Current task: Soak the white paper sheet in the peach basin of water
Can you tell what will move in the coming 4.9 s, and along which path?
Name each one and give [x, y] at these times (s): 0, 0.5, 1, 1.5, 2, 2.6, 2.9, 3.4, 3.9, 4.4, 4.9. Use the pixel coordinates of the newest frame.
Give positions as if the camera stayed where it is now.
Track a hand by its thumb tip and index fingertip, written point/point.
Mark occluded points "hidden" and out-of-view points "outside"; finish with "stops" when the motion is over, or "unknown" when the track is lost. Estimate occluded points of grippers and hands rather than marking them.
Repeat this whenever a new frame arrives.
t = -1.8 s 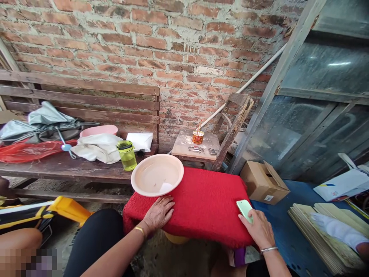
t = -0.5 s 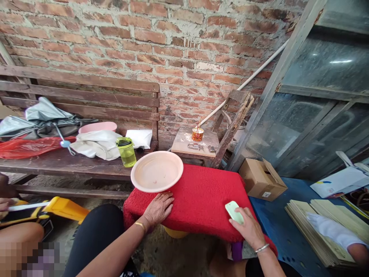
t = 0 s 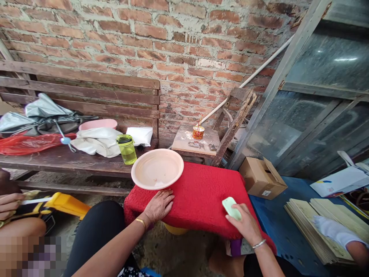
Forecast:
mint green scrub brush: [232, 209] [258, 210] [237, 196] [245, 194] [251, 199] [235, 206] [258, 212] [262, 214] [250, 217] [264, 221] [208, 205]
right hand: [229, 215]/[231, 209] [251, 209]/[257, 210] [236, 200]/[237, 197] [242, 196]/[244, 194] [245, 200]/[250, 199] [232, 212]/[234, 206] [250, 214]/[255, 213] [256, 212]/[261, 215] [242, 217]/[253, 210] [253, 219]/[264, 218] [206, 211]/[208, 204]

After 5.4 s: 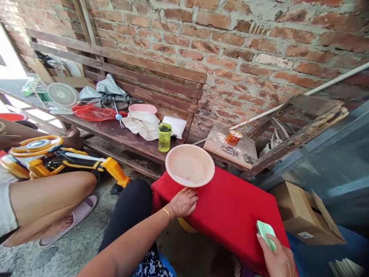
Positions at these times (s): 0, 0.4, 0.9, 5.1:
mint green scrub brush: [267, 235] [211, 208] [260, 226] [217, 178]
right hand: [260, 234]/[265, 233] [209, 213]/[212, 207] [249, 225]/[253, 224] [212, 181]/[214, 180]

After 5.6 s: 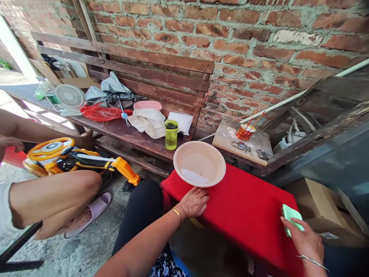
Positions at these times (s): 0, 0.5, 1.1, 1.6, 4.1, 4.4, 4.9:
mint green scrub brush: [293, 219] [258, 224] [273, 231] [199, 204] [240, 220] [237, 221] [204, 200]
left hand: [206, 203]/[208, 199] [203, 201]/[208, 198] [204, 203]/[207, 202] [181, 184]/[179, 184] [183, 183]/[175, 176] stops
right hand: [283, 214]/[289, 221] [256, 231]/[258, 224] [266, 233]/[270, 232] [196, 213]/[200, 207] [227, 224]/[234, 221] [230, 228]/[237, 225] [203, 208]/[205, 202]

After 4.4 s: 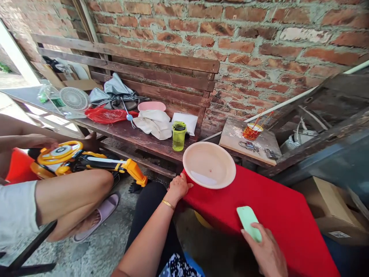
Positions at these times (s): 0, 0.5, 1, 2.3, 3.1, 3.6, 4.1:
mint green scrub brush: [250, 222] [215, 201] [231, 201] [258, 222] [284, 244] [255, 230] [250, 220]
left hand: [191, 184]/[182, 176] [191, 184]/[182, 176] [192, 185]/[183, 175] [190, 183]/[182, 178] [190, 184]/[182, 177] [187, 184]/[181, 180] [212, 201]/[213, 194]
right hand: [244, 229]/[249, 225] [215, 209]/[216, 204] [226, 202]/[233, 204] [260, 219]/[260, 219] [284, 239]/[284, 237] [259, 226]/[257, 226] [246, 229]/[246, 220]

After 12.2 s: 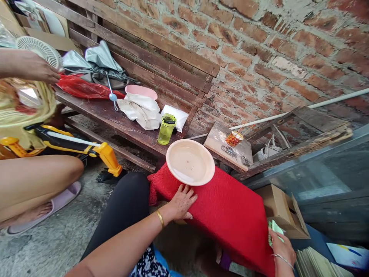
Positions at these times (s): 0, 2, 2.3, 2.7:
mint green scrub brush: [277, 232] [226, 208] stops
left hand: [192, 221]/[197, 196] [199, 170]/[193, 172] unknown
right hand: [271, 226]/[274, 234] [225, 214]/[224, 210] stops

